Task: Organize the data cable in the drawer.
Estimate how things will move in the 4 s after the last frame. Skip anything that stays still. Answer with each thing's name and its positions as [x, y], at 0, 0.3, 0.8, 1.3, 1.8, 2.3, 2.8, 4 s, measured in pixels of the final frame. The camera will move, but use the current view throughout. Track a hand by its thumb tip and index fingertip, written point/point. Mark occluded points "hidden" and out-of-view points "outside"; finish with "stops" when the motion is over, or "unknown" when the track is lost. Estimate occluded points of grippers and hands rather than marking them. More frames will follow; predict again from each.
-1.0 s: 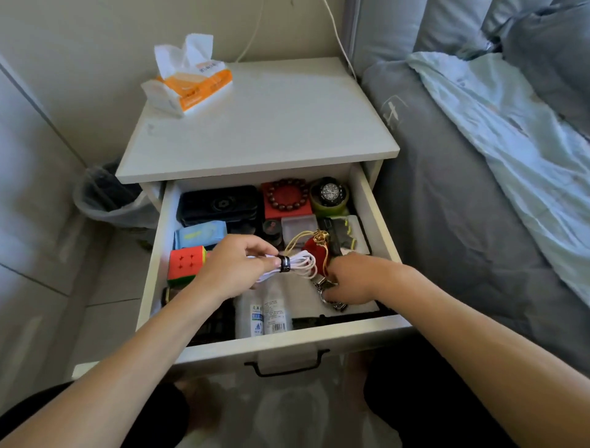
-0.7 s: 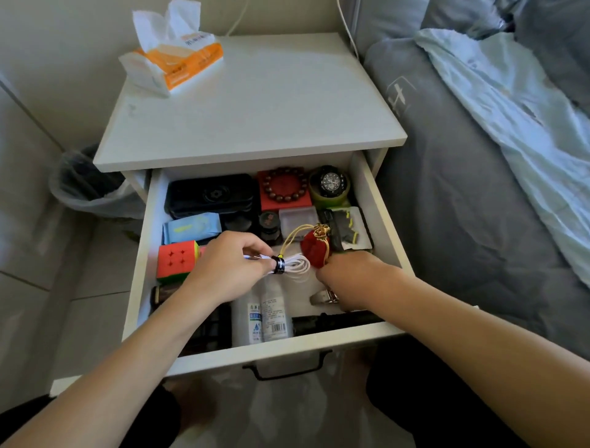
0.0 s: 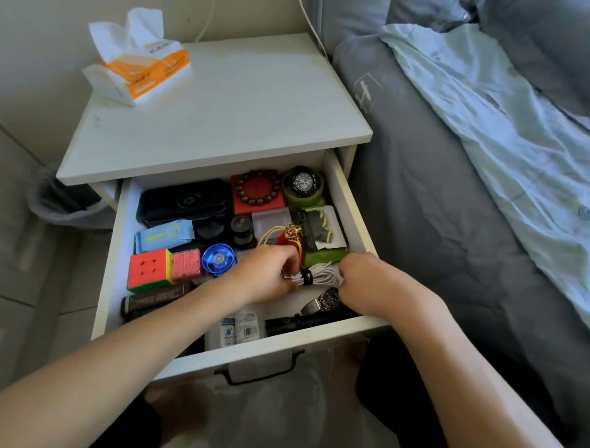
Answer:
coiled white data cable: [312, 276] [312, 275] [300, 282] stops
silver metal wristwatch: [325, 300] [325, 300] [321, 285] [316, 268] [292, 242] [311, 296] [304, 304] [301, 304]
left hand: [297, 284]/[298, 274] [303, 276]/[299, 269] [310, 303]/[303, 298] [324, 280]/[323, 266] [288, 241]/[292, 221] [303, 302]/[293, 298] [276, 294]/[281, 291] [279, 236]/[283, 242]
right hand: [345, 282]/[346, 284] [342, 291]/[336, 285] [338, 294]/[331, 289] [317, 278]/[324, 267] [301, 258]/[306, 264] [336, 285]/[332, 286] [340, 285]/[340, 287] [299, 238]/[303, 238]

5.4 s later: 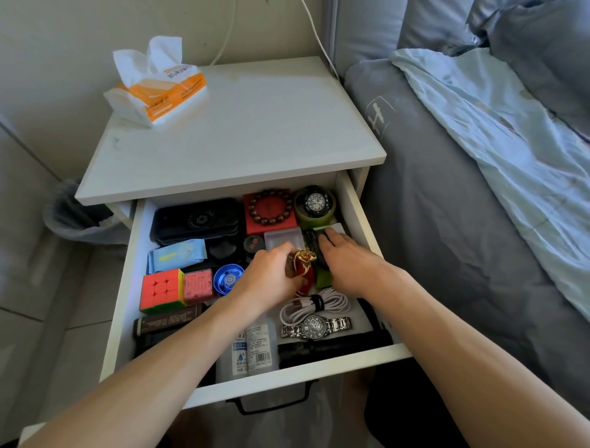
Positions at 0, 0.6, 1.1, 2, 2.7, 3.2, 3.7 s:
red pouch with gold drawstring: [304, 272] [288, 276] [266, 280] stops
white drawer with black handle: [271, 384] [271, 384] [271, 384] [271, 384] [271, 354] [262, 294] [254, 237]
left hand: [304, 278]/[300, 256] [180, 257]/[194, 241] [181, 259]/[202, 238] [187, 271]/[202, 254] [248, 373]/[251, 345] [236, 293]/[233, 305] [232, 250]/[227, 230]
right hand: [338, 272]/[320, 229] [281, 279]/[273, 264] [209, 255]/[226, 234] [282, 289]/[273, 280] [296, 351]/[299, 316] [300, 272]/[307, 252] [306, 254]/[304, 256]

